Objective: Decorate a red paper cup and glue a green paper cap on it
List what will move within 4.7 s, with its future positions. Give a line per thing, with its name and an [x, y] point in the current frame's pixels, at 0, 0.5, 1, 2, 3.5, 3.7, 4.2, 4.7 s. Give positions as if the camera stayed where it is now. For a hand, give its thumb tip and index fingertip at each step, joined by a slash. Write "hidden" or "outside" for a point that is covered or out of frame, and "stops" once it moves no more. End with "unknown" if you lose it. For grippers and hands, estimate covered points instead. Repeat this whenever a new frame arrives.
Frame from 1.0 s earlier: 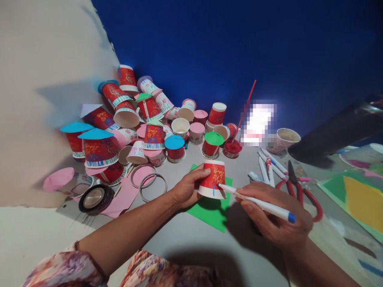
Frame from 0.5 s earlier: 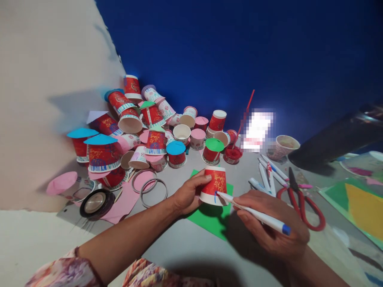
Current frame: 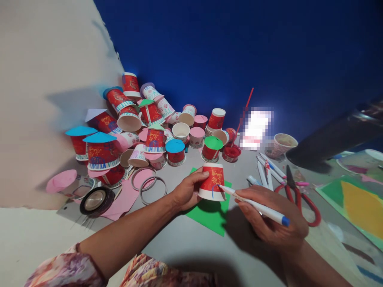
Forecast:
white marker with blue end: [254, 205] [253, 207] [254, 207] [259, 207] [266, 210] stops
right hand: [241, 200]/[237, 196] [241, 201]/[236, 198] [241, 202]/[237, 198] [245, 200]/[242, 197] [246, 203]/[245, 201] [247, 204]/[244, 204] stops

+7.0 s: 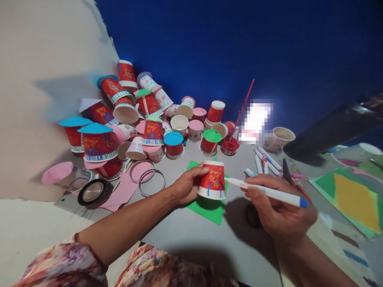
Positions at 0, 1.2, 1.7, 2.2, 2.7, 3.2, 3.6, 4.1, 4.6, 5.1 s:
white marker with blue end: [266, 191] [252, 202] [254, 202] [259, 198] [263, 197] [262, 195] [262, 195] [260, 197] [250, 205] [254, 200]
right hand: [247, 186]/[246, 184] [236, 195]/[235, 194] [238, 194]/[237, 194] [242, 189]/[239, 193] [244, 188]/[242, 193] [246, 187]/[244, 194] [246, 187]/[245, 195] [244, 189]/[243, 199] [234, 200]/[232, 201] [238, 195]/[236, 196]

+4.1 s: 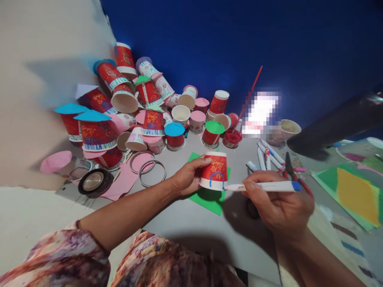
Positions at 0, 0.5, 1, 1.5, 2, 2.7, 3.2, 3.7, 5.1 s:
white marker with blue end: [263, 187] [252, 195] [257, 190] [253, 196] [258, 193] [259, 195] [262, 193] [263, 188] [263, 188]
right hand: [247, 179]/[245, 189] [236, 190]/[234, 191] [240, 186]/[238, 187] [237, 189]/[234, 190] [240, 188]/[238, 193] [241, 188]/[237, 191] [244, 187]/[240, 192] [245, 183]/[241, 185] [247, 181]/[243, 190]

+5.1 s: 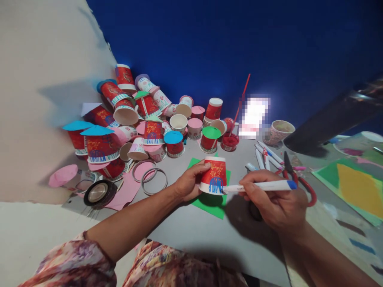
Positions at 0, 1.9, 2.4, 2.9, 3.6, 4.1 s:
red paper cup: [214, 175] hidden [201, 166] stops
white marker with blue end: [259, 187] [222, 173] [221, 175] [221, 173] [222, 176] [223, 170]
right hand: [244, 182]/[241, 190] [226, 173]/[218, 165] [220, 177]/[218, 168] [219, 175]/[220, 168] [225, 175]/[221, 171] [231, 172]/[222, 159]

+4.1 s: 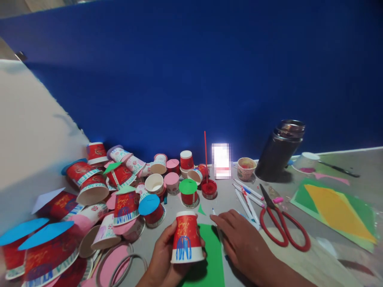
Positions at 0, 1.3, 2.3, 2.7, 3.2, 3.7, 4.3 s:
red paper cup: [187, 237] [204, 246] [192, 226] [192, 222] [191, 222] [189, 224] [190, 225]
white marker with blue end: [218, 228] [224, 235] stops
left hand: [181, 222]/[194, 222] [202, 280]/[203, 214] [185, 247]/[184, 209] [188, 240]/[183, 207] [183, 237]/[179, 206] [184, 243]/[179, 208] [183, 246]/[181, 209]
right hand: [224, 234]/[210, 220] [215, 271]/[210, 213] [225, 236]/[217, 236] [230, 228]/[221, 226] [258, 192]/[261, 198] [258, 197]/[263, 203] [258, 199]/[263, 203]

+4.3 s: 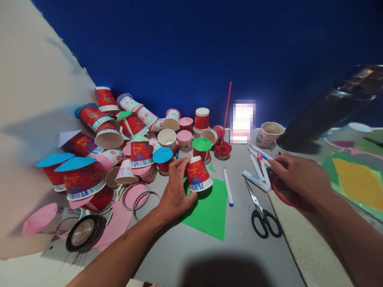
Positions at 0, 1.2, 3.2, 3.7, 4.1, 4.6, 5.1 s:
red paper cup: [199, 174] [200, 172] [204, 185] [196, 179] [197, 177] [198, 171] [199, 171]
left hand: [191, 189]/[192, 159] [190, 182]/[195, 157] [198, 190]/[206, 174] [187, 188]/[195, 169] [186, 185]/[195, 166] [187, 181]/[193, 161] [190, 180]/[195, 158]
right hand: [270, 161]/[273, 166] [278, 154]/[283, 165] unknown

